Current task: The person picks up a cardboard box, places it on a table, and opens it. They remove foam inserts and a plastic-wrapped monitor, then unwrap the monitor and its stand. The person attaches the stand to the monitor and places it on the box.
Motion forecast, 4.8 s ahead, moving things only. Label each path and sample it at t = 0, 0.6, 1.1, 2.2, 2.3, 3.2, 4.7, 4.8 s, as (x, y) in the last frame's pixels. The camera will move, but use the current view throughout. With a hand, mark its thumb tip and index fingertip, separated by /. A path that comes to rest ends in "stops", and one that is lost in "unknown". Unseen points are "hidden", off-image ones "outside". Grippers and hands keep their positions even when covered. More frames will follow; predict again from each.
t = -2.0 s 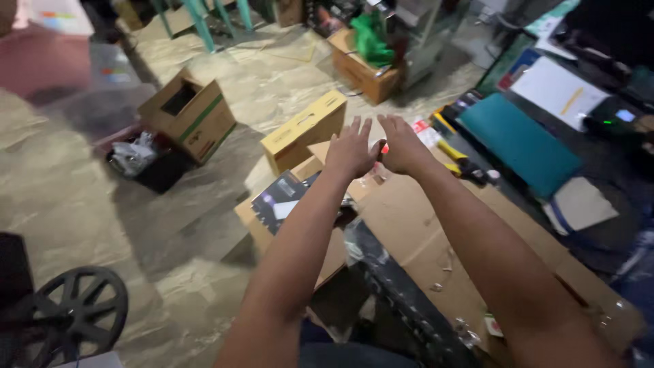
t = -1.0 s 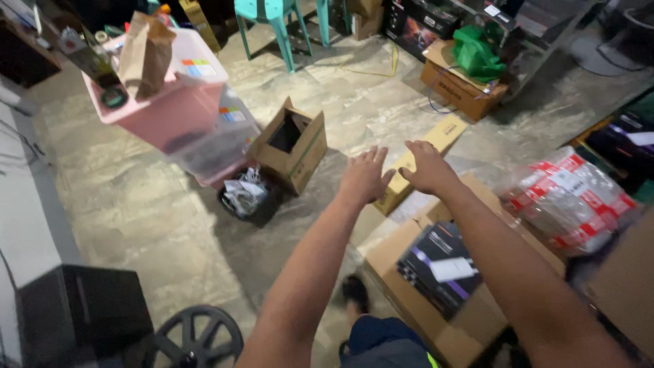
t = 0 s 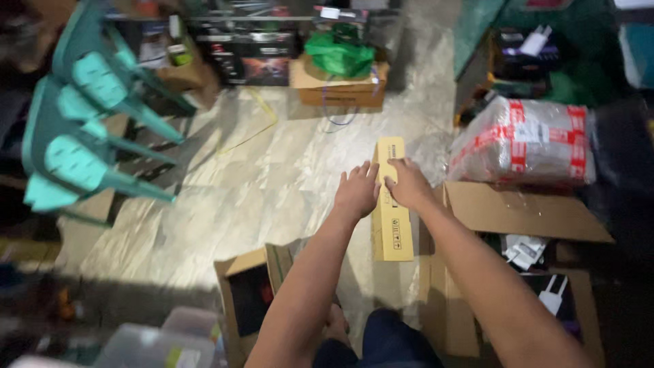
yellow cardboard monitor box: (392, 204) (387, 196) (388, 202) (174, 111) (118, 105) outside outside outside
left hand: (378, 186)/(375, 164) (381, 191)/(382, 176) (364, 188)/(363, 173) (117, 72)/(121, 77) (49, 63)/(60, 72) outside outside outside
right hand: (387, 179)/(390, 160) (383, 191)/(391, 186) (387, 188)/(390, 192) (145, 89)/(165, 87) (87, 80)/(109, 78) outside outside outside

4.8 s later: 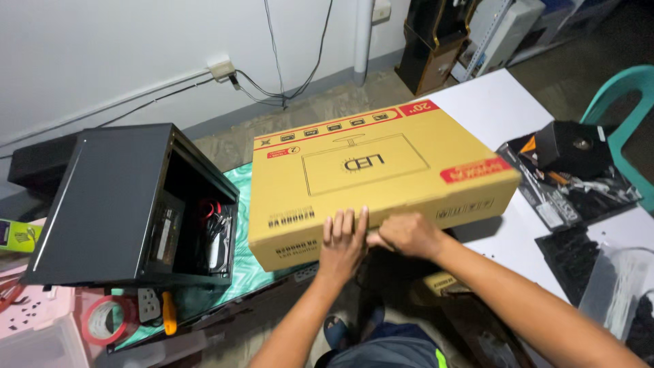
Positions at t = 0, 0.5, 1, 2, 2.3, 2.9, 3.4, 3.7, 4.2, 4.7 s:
yellow cardboard monitor box: (368, 179) (361, 182) (364, 127) (337, 156) (329, 162) (325, 160) (326, 159) (322, 164) (323, 163) (330, 165)
left hand: (366, 236)/(364, 206) (349, 237)/(352, 211) (365, 134)/(308, 139) (313, 104)/(302, 81) (306, 102)/(302, 87) (322, 104)/(305, 88) (346, 107)/(308, 88) (331, 110)/(304, 87) (346, 100)/(317, 84) (334, 84)/(307, 66)
right hand: (371, 239)/(390, 236) (357, 241)/(373, 242) (331, 59)/(353, 78) (312, 83)/(310, 81) (351, 78)/(341, 77) (341, 112)/(356, 113) (366, 113)/(350, 114) (336, 116)/(328, 118) (361, 133)/(343, 121) (366, 136)/(348, 123)

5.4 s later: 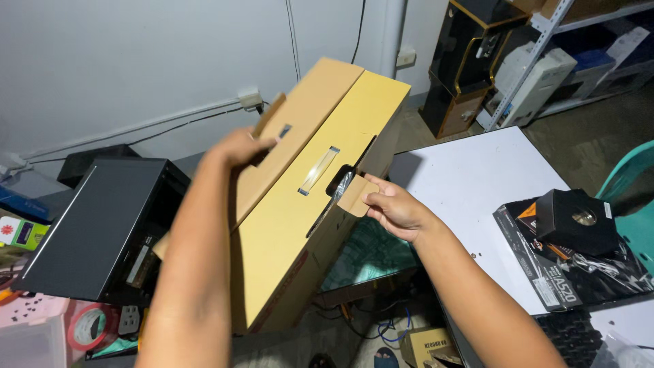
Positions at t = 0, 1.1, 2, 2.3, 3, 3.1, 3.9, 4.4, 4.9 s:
yellow cardboard monitor box: (307, 199) (299, 199) (307, 204) (307, 205) (305, 206) (306, 210) (348, 205) (345, 219) (342, 229)
left hand: (282, 141)/(271, 142) (292, 268)/(299, 198) (284, 237)/(283, 225) (274, 243)/(256, 250) (222, 288)/(191, 303) (221, 288)/(187, 289) (212, 220)/(210, 220) (223, 242)/(221, 235) (237, 270)/(238, 264)
right hand: (365, 196)/(353, 176) (357, 171)/(351, 132) (397, 116)/(387, 113) (374, 106)/(368, 88) (399, 78)/(403, 89) (403, 60)/(405, 43) (465, 142)/(457, 142) (466, 205)/(464, 205) (453, 245)/(454, 241)

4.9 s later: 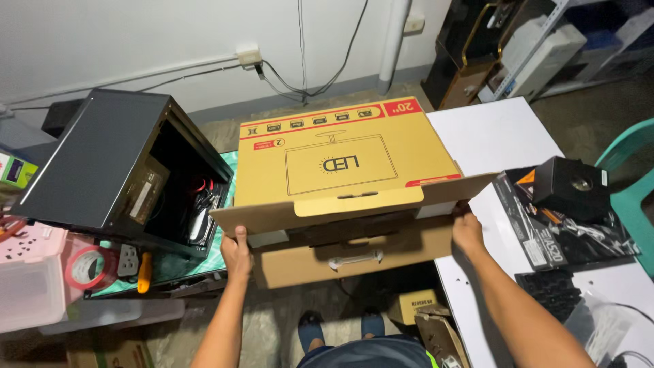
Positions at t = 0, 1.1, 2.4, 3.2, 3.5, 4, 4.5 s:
plastic-wrapped monitor with foam end inserts: (347, 227) (347, 227) (347, 227) (358, 248) (357, 249) (363, 248) (369, 247)
left hand: (242, 217)/(242, 214) (320, 240)/(325, 222) (315, 227)/(319, 209) (320, 238)/(325, 222) (319, 244)/(323, 230) (364, 271)/(396, 268) (350, 233)/(380, 211)
right hand: (454, 206)/(455, 202) (294, 237)/(294, 221) (334, 236)/(336, 236) (364, 243)/(360, 241) (373, 232)/(369, 230) (354, 217)/(351, 215) (379, 233)/(382, 234)

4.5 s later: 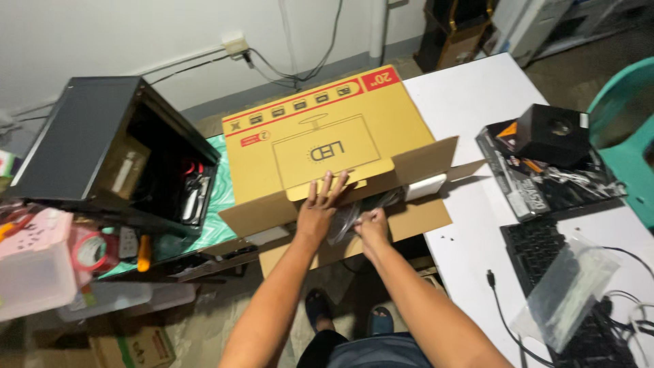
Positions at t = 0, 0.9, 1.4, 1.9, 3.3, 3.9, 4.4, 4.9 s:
plastic-wrapped monitor with foam end inserts: (353, 215) (353, 222) (350, 225) (350, 225) (350, 225) (354, 240) (360, 240) (366, 240)
black monitor stand in clear plastic bag: hidden (359, 241) (360, 241) (371, 252) (596, 299) (610, 274) stops
left hand: (331, 201)/(356, 177) (329, 194)/(351, 173) (325, 202)/(338, 179) (325, 209)/(333, 187) (327, 209)/(338, 186) (313, 277)/(320, 260) (255, 234)/(258, 233) (264, 209)/(265, 207)
right hand: (359, 199)/(362, 200) (373, 229)/(372, 225) (349, 241)/(357, 242) (397, 262)/(383, 246) (567, 328)/(565, 314) (449, 212)/(460, 204) (439, 175)/(438, 180) (445, 171)/(439, 172)

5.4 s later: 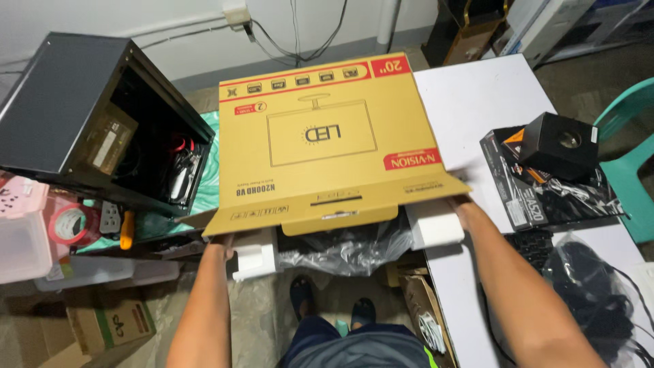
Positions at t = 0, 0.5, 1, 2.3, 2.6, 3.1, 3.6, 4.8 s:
plastic-wrapped monitor with foam end inserts: (345, 243) (347, 263) (344, 284) (354, 282) (357, 300) (398, 340) (388, 244) (332, 149)
left hand: (240, 199)/(243, 202) (242, 210)/(258, 214) (240, 214)/(252, 217) (231, 214)/(239, 206) (235, 243)/(247, 235) (242, 288)/(266, 294) (199, 194)/(229, 204) (218, 104)/(219, 116)
right hand: (434, 180)/(429, 184) (444, 183)/(437, 188) (443, 199)/(434, 206) (430, 190)/(430, 185) (421, 208)/(419, 210) (480, 233)/(478, 240) (520, 135)/(537, 135) (417, 79)/(422, 109)

